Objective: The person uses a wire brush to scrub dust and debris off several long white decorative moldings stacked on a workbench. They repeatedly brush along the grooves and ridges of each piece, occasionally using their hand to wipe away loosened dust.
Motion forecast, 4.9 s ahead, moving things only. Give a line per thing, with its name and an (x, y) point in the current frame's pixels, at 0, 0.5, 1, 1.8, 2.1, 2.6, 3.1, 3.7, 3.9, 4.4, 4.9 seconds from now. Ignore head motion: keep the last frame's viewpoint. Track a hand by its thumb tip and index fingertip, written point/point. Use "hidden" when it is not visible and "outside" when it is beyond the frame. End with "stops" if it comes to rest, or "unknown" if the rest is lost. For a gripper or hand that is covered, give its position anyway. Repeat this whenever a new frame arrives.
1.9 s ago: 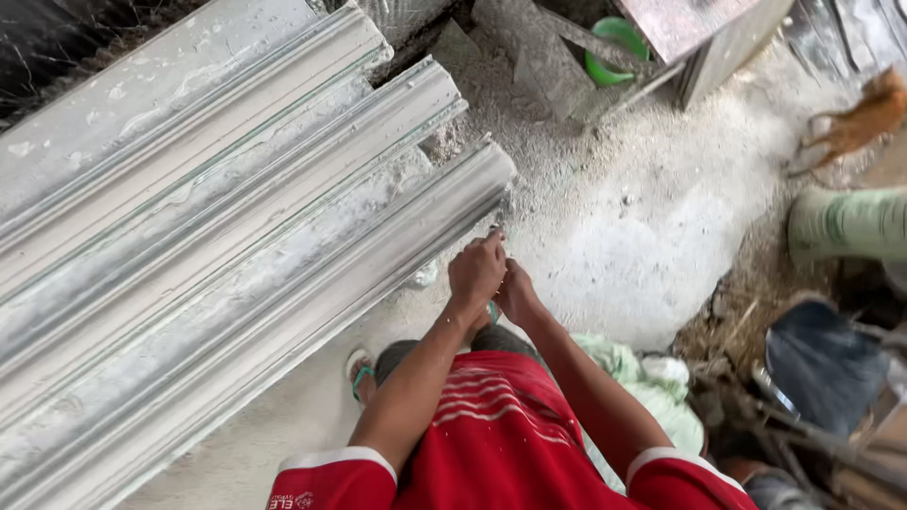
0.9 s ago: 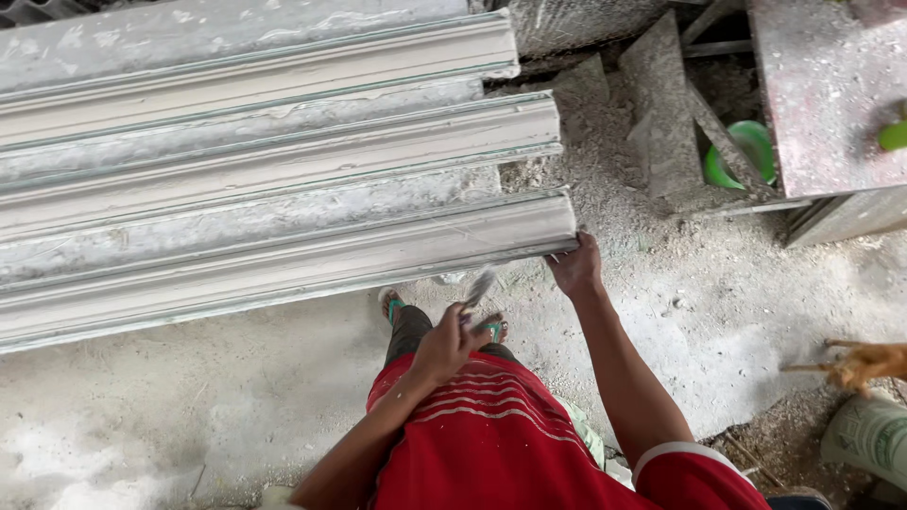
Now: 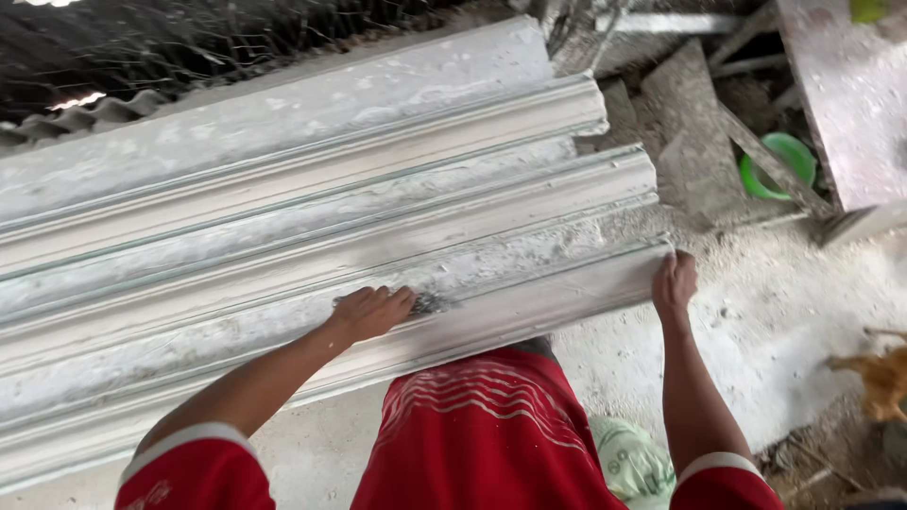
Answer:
metal putty knife with purple handle: (411, 303) (622, 233) (607, 247) (385, 309) (193, 371) outside outside outside outside outside outside
long white plaster molding in green-edged mold: (340, 354) (399, 349) outside stops
left hand: (402, 311)/(403, 300) (626, 234)/(620, 235) (633, 247)/(645, 256) (379, 318)/(382, 321) (189, 377)/(196, 382) outside outside outside outside outside outside
right hand: (675, 250)/(676, 252) (664, 267)/(669, 253) (632, 296)/(617, 250) (390, 325)/(378, 314) (193, 386)/(187, 373) outside outside outside outside outside outside

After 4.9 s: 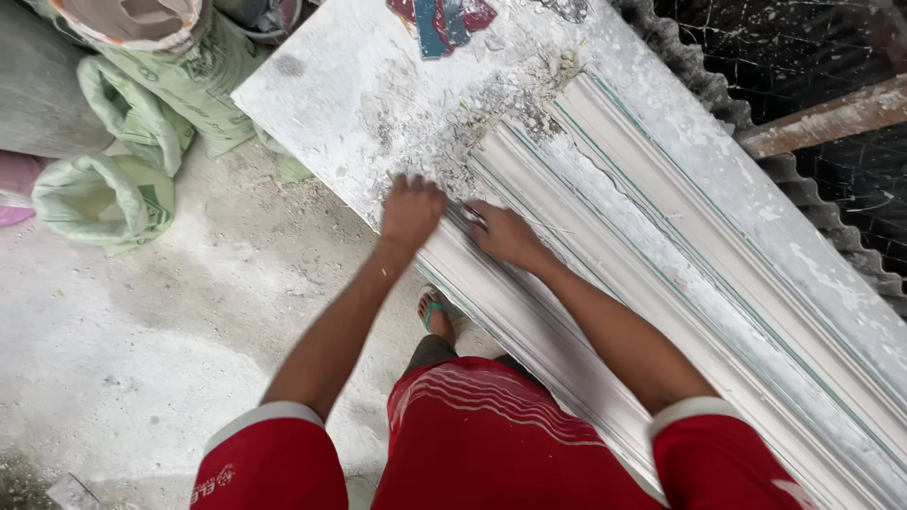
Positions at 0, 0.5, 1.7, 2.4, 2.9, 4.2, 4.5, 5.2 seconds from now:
metal putty knife with purple handle: (458, 210) (507, 244) (483, 195) (500, 216) (506, 230) (504, 112) (510, 115) (602, 228)
long white plaster molding in green-edged mold: (680, 315) (680, 315) (680, 315) (680, 315) (680, 315) (714, 357) (706, 355) (643, 343)
left hand: (426, 206)/(432, 206) (514, 276)/(511, 274) (495, 223)/(473, 206) (518, 256)/(512, 237) (506, 259)/(493, 253) (495, 140)/(482, 133) (506, 144)/(492, 130) (584, 246)/(587, 225)
right hand: (471, 225)/(465, 208) (538, 335)/(529, 295) (621, 303)/(641, 264) (615, 301)/(638, 261) (620, 338)/(652, 322) (644, 432)/(679, 442) (632, 357)/(661, 354) (653, 373)/(684, 375)

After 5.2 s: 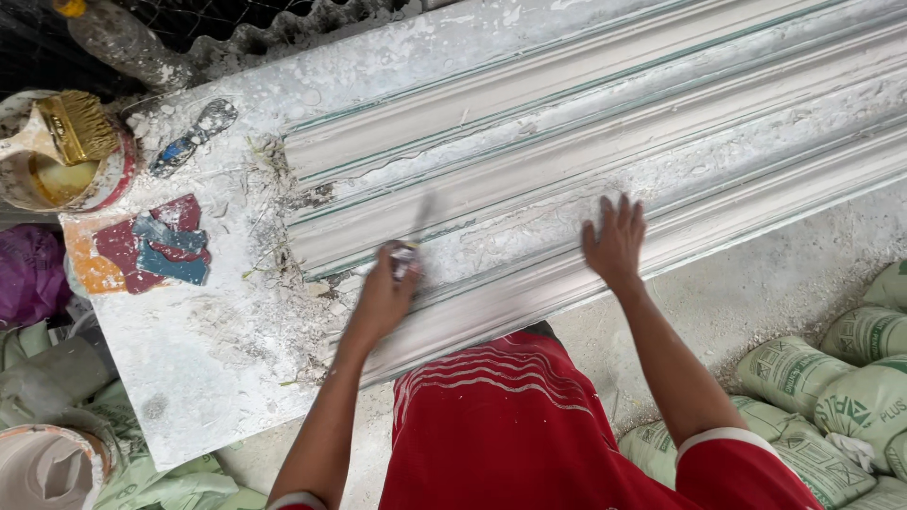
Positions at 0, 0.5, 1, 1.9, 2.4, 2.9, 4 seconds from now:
metal putty knife with purple handle: (412, 238) (515, 224) (547, 213) (822, 120) outside outside outside
left hand: (418, 268)/(405, 245) (509, 253)/(514, 240) (544, 242)/(541, 233) (815, 149)/(811, 138) outside outside outside
right hand: (587, 225)/(604, 196) (640, 226)/(658, 197) (649, 229)/(675, 196) outside outside outside outside

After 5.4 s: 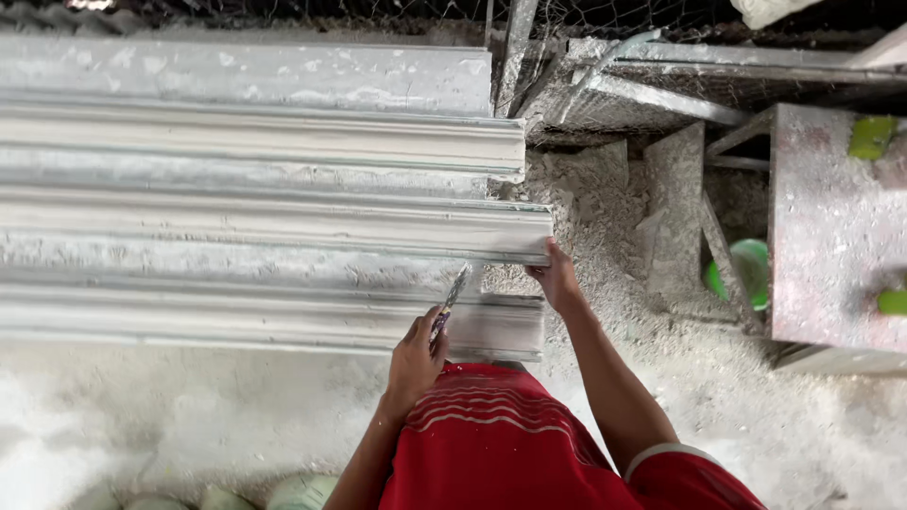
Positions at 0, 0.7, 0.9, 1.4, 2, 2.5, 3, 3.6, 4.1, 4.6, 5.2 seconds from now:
metal putty knife with purple handle: (449, 302) (426, 183) (393, 190) (312, 177) (573, 215) (282, 303) (210, 394) outside outside outside outside
long white plaster molding in green-edged mold: (276, 221) (268, 231) (262, 229) (262, 229) (262, 229) (262, 229) (262, 229) (262, 229) (262, 229) (262, 229) outside
left hand: (441, 333)/(441, 307) (402, 201)/(414, 186) (391, 201)/(399, 187) (292, 176)/(294, 182) (564, 206)/(555, 218) (283, 317)/(295, 317) (199, 388)/(211, 417) outside outside outside outside
right hand: (551, 235)/(537, 241) (567, 242)/(562, 250) (568, 236)/(565, 246) (335, 189)/(333, 187) (573, 216)/(579, 213) (426, 301)/(424, 276) (249, 376)/(247, 345) outside outside outside outside

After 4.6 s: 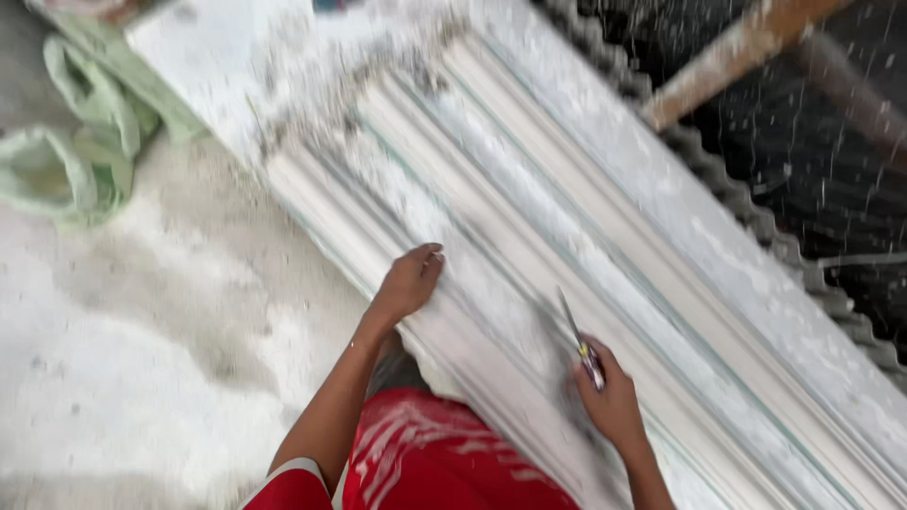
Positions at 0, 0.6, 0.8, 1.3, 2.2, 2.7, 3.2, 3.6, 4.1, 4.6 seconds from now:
metal putty knife with purple handle: (581, 343) (502, 215) (486, 182) (487, 162) (448, 144) (571, 265) (552, 240) (748, 433) (740, 443) outside
long white plaster molding in green-edged mold: (574, 283) (557, 288) outside stops
left hand: (439, 258)/(441, 248) (374, 97)/(351, 110) (365, 83)/(344, 70) (467, 169)/(470, 170) (431, 134)/(441, 135) (568, 252)/(569, 259) (546, 236)/(556, 233) (749, 440)/(740, 428) (735, 444)/(729, 427) outside
right hand: (579, 367)/(584, 337) (498, 233)/(506, 213) (483, 195)/(490, 181) (494, 158)/(488, 152) (599, 366)/(627, 353) (620, 407)/(658, 428) (622, 412)/(661, 419) (607, 428)/(662, 426) outside outside

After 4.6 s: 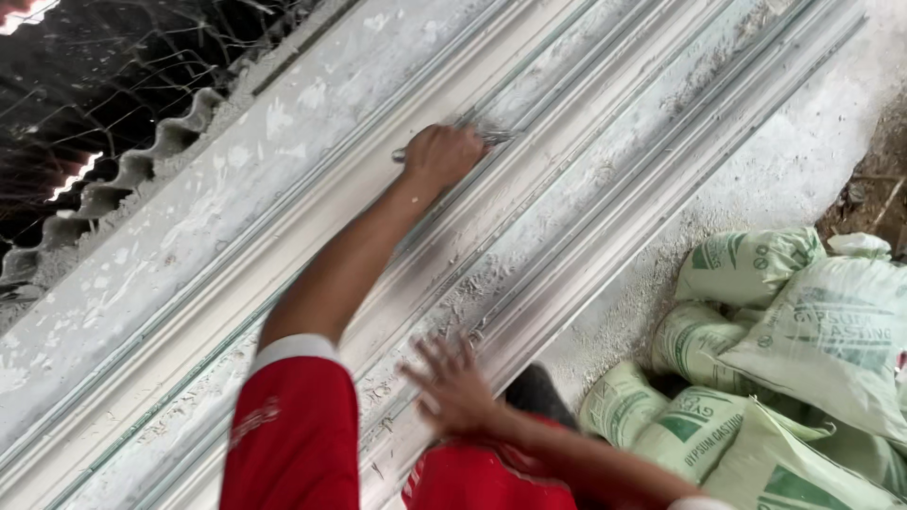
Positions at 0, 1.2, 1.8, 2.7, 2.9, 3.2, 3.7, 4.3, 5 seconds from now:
metal putty knife with purple handle: (471, 142) (578, 54) (713, 149) (554, 73) (608, 20) (536, 90) outside outside outside
left hand: (492, 151)/(466, 151) (581, 62)/(572, 65) (731, 170)/(704, 161) (562, 99)/(557, 75) (616, 65)/(617, 49) (538, 128)/(536, 114) outside outside outside
right hand: (412, 402)/(394, 360) (722, 42)/(718, 7) (759, 98)/(760, 68) (665, 98)/(663, 59) (670, 97)/(668, 55) (670, 95)/(672, 49) (753, 21)/(743, 9) outside outside

